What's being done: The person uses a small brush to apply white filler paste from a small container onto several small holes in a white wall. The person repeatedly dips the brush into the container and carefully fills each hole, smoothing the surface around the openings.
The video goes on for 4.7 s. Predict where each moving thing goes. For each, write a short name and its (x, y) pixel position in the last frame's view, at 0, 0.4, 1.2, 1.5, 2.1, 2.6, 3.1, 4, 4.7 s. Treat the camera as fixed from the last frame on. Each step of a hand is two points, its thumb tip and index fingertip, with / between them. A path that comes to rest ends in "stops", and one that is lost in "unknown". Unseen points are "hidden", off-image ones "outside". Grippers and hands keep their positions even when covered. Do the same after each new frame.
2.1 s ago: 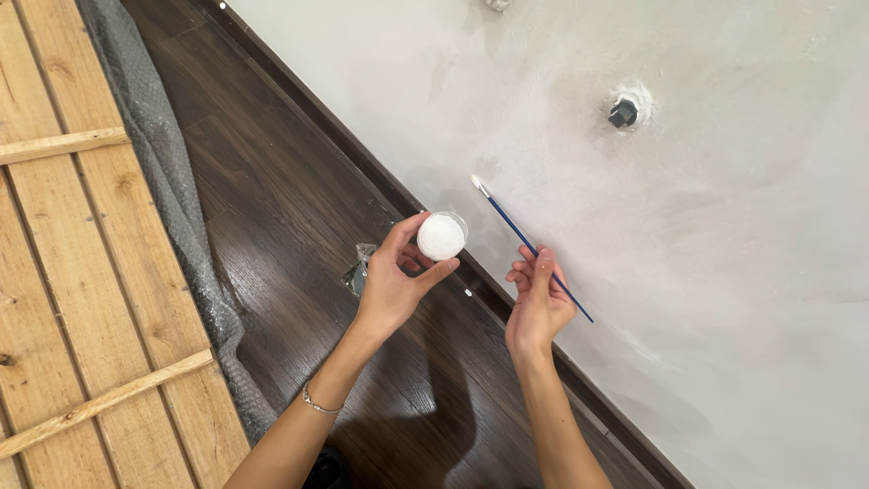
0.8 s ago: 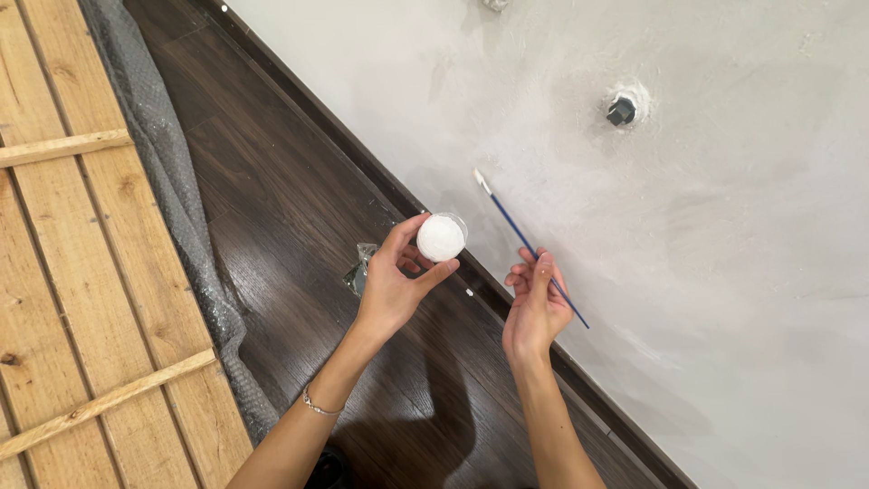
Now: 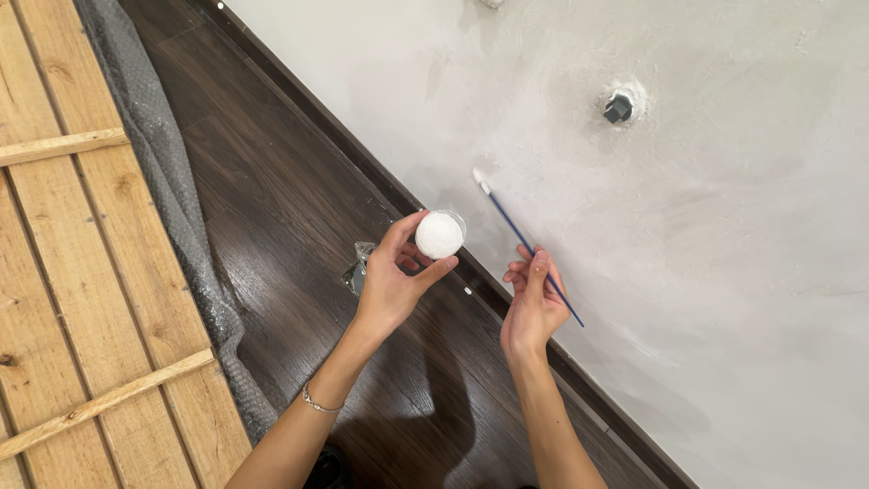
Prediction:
thin blue paintbrush: (528, 249) (533, 245) (552, 243) (551, 239) (540, 243) (530, 241) (537, 243) (529, 241) (538, 256)
right hand: (545, 257)/(533, 246) (551, 255)/(537, 245) (571, 259)/(556, 249) (568, 255)/(554, 243) (557, 254)/(541, 245) (548, 245)/(533, 237) (551, 252)/(536, 242) (547, 246)/(534, 235) (554, 256)/(541, 248)

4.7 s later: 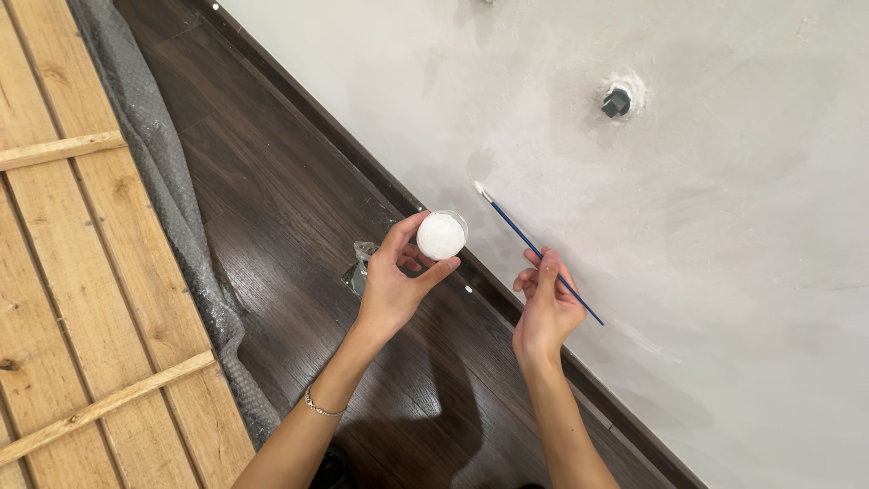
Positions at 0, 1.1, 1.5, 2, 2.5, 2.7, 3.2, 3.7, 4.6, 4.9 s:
small clear container of white paste: (441, 235) (464, 250) (470, 249) (477, 227) (463, 236) stops
thin blue paintbrush: (539, 254) (565, 319) (563, 316) (589, 302) (582, 276) (587, 263) (579, 271) (573, 271) (569, 270) (567, 267)
left hand: (458, 262)/(430, 214) (473, 281)/(455, 228) (478, 280)/(464, 225) (491, 256)/(466, 206) (476, 265)/(452, 216) stops
right hand: (555, 254)/(542, 245) (567, 314)/(552, 308) (560, 310)/(548, 302) (596, 303)/(587, 289) (585, 280)/(579, 270) (591, 279)/(585, 269) (581, 283)/(577, 274) (582, 279)/(577, 267) stops

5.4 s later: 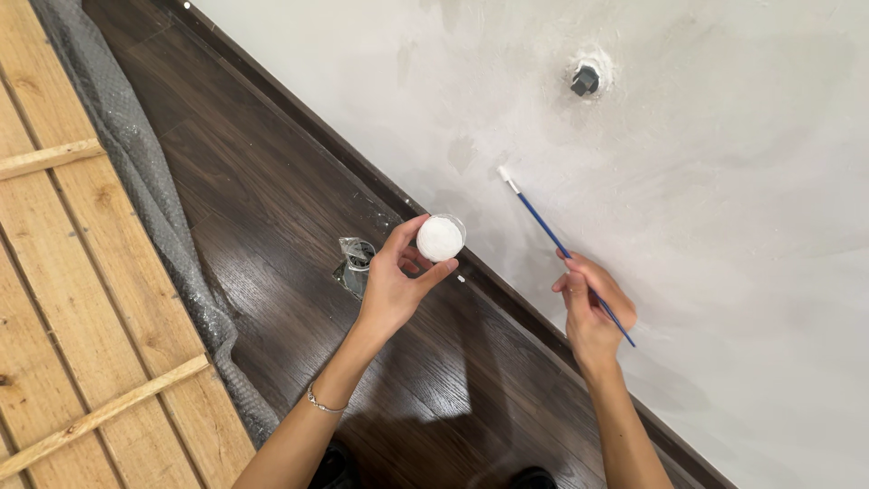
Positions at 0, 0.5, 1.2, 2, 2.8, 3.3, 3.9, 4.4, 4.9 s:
small clear container of white paste: (440, 238) (448, 239) (465, 245) (448, 240) stops
thin blue paintbrush: (566, 255) (563, 279) (563, 303) (555, 259) (556, 259) (547, 263) (549, 267) (555, 269) (562, 269)
left hand: (455, 263)/(428, 216) (459, 267)/(436, 220) (474, 274)/(455, 222) (463, 267)/(437, 222) stops
right hand: (571, 274)/(565, 263) (572, 289)/(562, 275) (563, 298)/(550, 291) (559, 274)/(554, 265) (559, 277)/(555, 268) (550, 277)/(546, 268) (550, 280)/(547, 270) (560, 283)/(555, 273) (563, 286)/(558, 277)

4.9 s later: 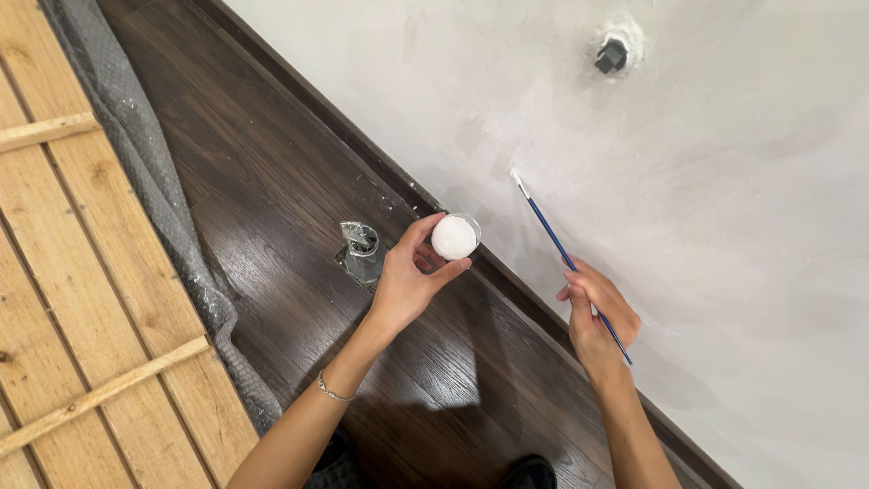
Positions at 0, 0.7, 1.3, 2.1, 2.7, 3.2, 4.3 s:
thin blue paintbrush: (572, 266) (575, 254) (577, 249) (575, 257) (580, 244) (574, 254) (573, 244)
right hand: (572, 284)/(567, 275) (591, 261)/(577, 250) (595, 261)/(577, 251) (601, 263)/(579, 256) (599, 254)/(582, 245) (594, 254)/(574, 248) (591, 250)/(572, 242)

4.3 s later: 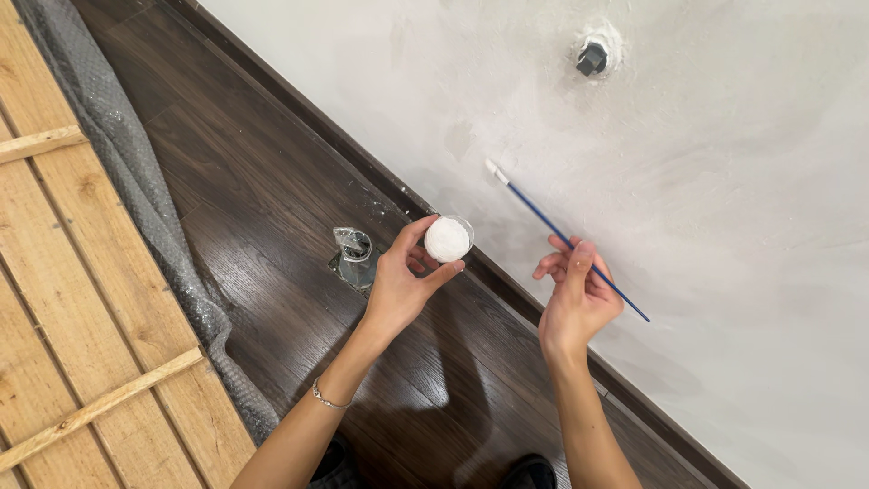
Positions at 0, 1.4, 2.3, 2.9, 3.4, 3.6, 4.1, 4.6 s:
thin blue paintbrush: (568, 242) (571, 249) (560, 242) (579, 244) (559, 246) (576, 260) (552, 245) (571, 265)
right hand: (586, 248)/(567, 240) (587, 247)/(571, 242) (578, 245)/(560, 239) (599, 252)/(579, 246) (575, 251)/(563, 241) (597, 265)/(577, 256) (571, 256)/(557, 245) (593, 267)/(573, 259)

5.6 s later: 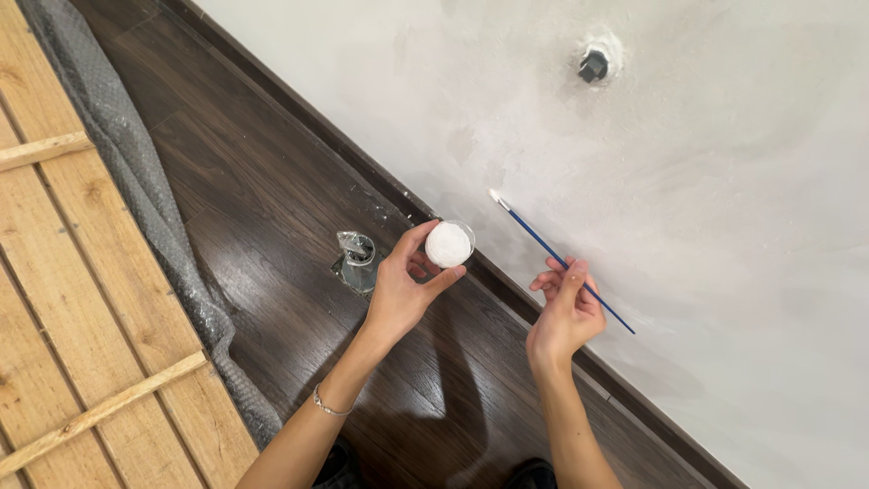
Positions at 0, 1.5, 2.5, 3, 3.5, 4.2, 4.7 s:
small clear container of white paste: (449, 243) (453, 245) (465, 251) (465, 238) (458, 225) (444, 236) (443, 241)
thin blue paintbrush: (562, 262) (582, 279) (556, 316) (568, 303) (563, 266) (534, 235) (530, 231)
left hand: (463, 272)/(439, 223) (463, 272)/(441, 223) (475, 284)/(460, 227) (478, 267)/(455, 218) (472, 249)/(446, 209) (460, 262)/(434, 220) (459, 266)/(432, 223)
right hand: (582, 259)/(564, 253) (606, 284)/(582, 281) (541, 314)/(538, 303) (564, 299)/(557, 282) (568, 274)/(563, 258) (537, 241)/(533, 227) (539, 237)/(534, 224)

